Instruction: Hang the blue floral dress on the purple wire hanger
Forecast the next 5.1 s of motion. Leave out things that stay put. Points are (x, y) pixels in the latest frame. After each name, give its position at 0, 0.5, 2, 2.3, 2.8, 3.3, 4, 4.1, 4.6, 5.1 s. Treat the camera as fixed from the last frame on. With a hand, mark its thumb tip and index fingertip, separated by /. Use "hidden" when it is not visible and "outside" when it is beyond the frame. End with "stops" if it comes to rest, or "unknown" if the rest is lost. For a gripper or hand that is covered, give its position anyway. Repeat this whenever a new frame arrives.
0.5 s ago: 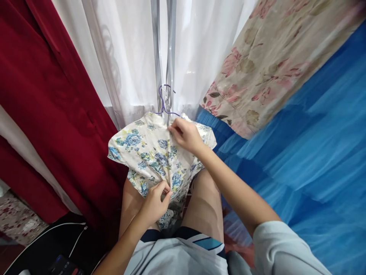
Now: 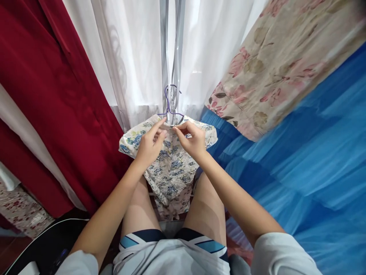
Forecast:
blue floral dress: (170, 164) (166, 155) (193, 167) (176, 168) (171, 156) (170, 162) (114, 207) (115, 208) (122, 205) (169, 166)
purple wire hanger: (170, 117) (170, 117) (170, 117) (170, 117) (170, 117) (170, 117) (102, 154) (108, 152) (139, 158) (186, 125)
left hand: (166, 135)/(169, 128) (127, 115)/(131, 119) (173, 173)/(172, 171) (142, 166)/(142, 169) (135, 115)/(137, 115) (143, 119)/(143, 125) (128, 115)/(128, 131) (140, 117)/(137, 133) (188, 141)/(184, 131) (141, 140)/(155, 142)
right hand: (176, 129)/(178, 133) (175, 154)/(177, 158) (197, 115)/(204, 122) (181, 121)/(177, 127) (183, 120)/(179, 128) (204, 130)/(194, 135) (171, 207)/(153, 173) (172, 184)/(165, 149) (180, 172)/(175, 147) (209, 155)/(214, 130)

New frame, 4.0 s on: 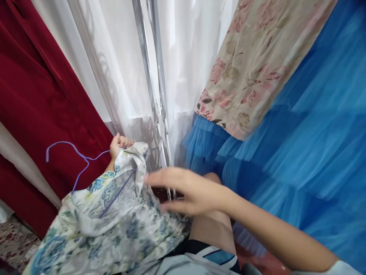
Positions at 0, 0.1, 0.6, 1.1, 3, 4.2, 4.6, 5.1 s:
blue floral dress: (112, 225) (112, 226) (118, 222) (164, 175) (166, 174) (171, 170) (171, 169) (179, 164)
purple wire hanger: (94, 172) (99, 170) (131, 172) (174, 135) (165, 130) stops
left hand: (120, 130)/(121, 146) (131, 131)/(130, 146) (178, 149)/(174, 139) (134, 152)/(149, 153) (155, 201)/(149, 188) (174, 179)/(175, 172) (162, 130)/(164, 131) (141, 157)/(141, 161)
right hand: (163, 218)/(142, 185) (165, 194)/(154, 160) (175, 180)/(166, 156) (200, 159)/(201, 136) (178, 192)/(181, 200) (171, 135)/(172, 140) (174, 139)/(178, 143) (188, 154)/(190, 159)

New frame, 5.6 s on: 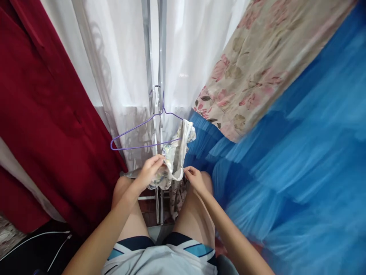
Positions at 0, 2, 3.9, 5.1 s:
blue floral dress: (176, 160) (154, 169) (166, 162) hidden
left hand: (164, 160)/(167, 163) (129, 131)/(135, 128) (128, 125)/(129, 127) unknown
right hand: (186, 170)/(185, 171) (173, 149)/(174, 153) (204, 137)/(196, 136) (233, 193)/(217, 189)

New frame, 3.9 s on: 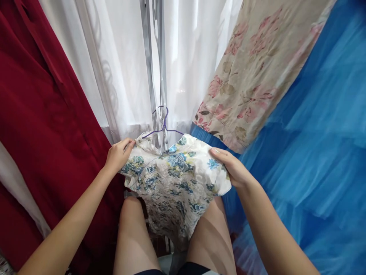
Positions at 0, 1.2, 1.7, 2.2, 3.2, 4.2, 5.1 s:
blue floral dress: (174, 180) hidden (156, 203) (154, 200) (158, 183) (160, 181) (180, 200)
purple wire hanger: (165, 133) hidden (157, 142) stops
right hand: (209, 152)/(201, 152) (248, 211)/(230, 207) (185, 211)/(181, 209) (183, 215)/(190, 227) (165, 154)/(169, 160) (158, 154)/(163, 159) (187, 199)/(190, 207)

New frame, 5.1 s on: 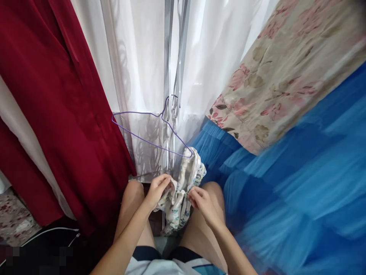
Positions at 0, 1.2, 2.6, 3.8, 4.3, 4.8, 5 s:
blue floral dress: (182, 191) (188, 172) (168, 171) (136, 190) (163, 173) (169, 180) (167, 176)
purple wire hanger: (157, 128) (157, 128) (157, 128) (166, 149) (176, 127) stops
left hand: (171, 180)/(173, 182) (155, 177)/(155, 179) (144, 129)/(143, 132) (178, 143)/(180, 141) (135, 172)/(146, 166) unknown
right hand: (190, 191)/(192, 199) (212, 127)/(213, 132) (216, 142)/(201, 147) (188, 173)/(191, 144) (201, 151)/(199, 124) (180, 215)/(174, 210) (175, 210)/(177, 211)

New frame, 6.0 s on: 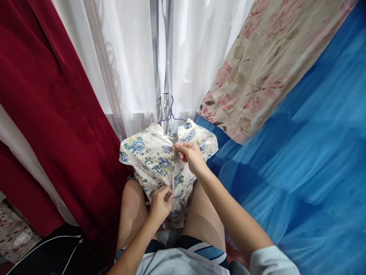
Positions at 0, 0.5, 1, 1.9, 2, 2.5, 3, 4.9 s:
blue floral dress: (166, 164) (169, 165) (171, 160) (196, 179) (196, 193) (185, 206) (164, 173) (168, 167)
left hand: (172, 195)/(171, 200) (164, 151)/(165, 141) (131, 125)/(132, 124) (195, 173)/(197, 174) (200, 179)/(202, 180) (164, 202)/(164, 206) (124, 152)/(132, 147) unknown
right hand: (176, 145)/(176, 152) (174, 133)/(174, 140) (178, 152)/(181, 161) (194, 197)/(189, 180) (189, 193)/(184, 183) (197, 176)/(200, 182) (183, 143)/(188, 148) (207, 142)/(199, 140)

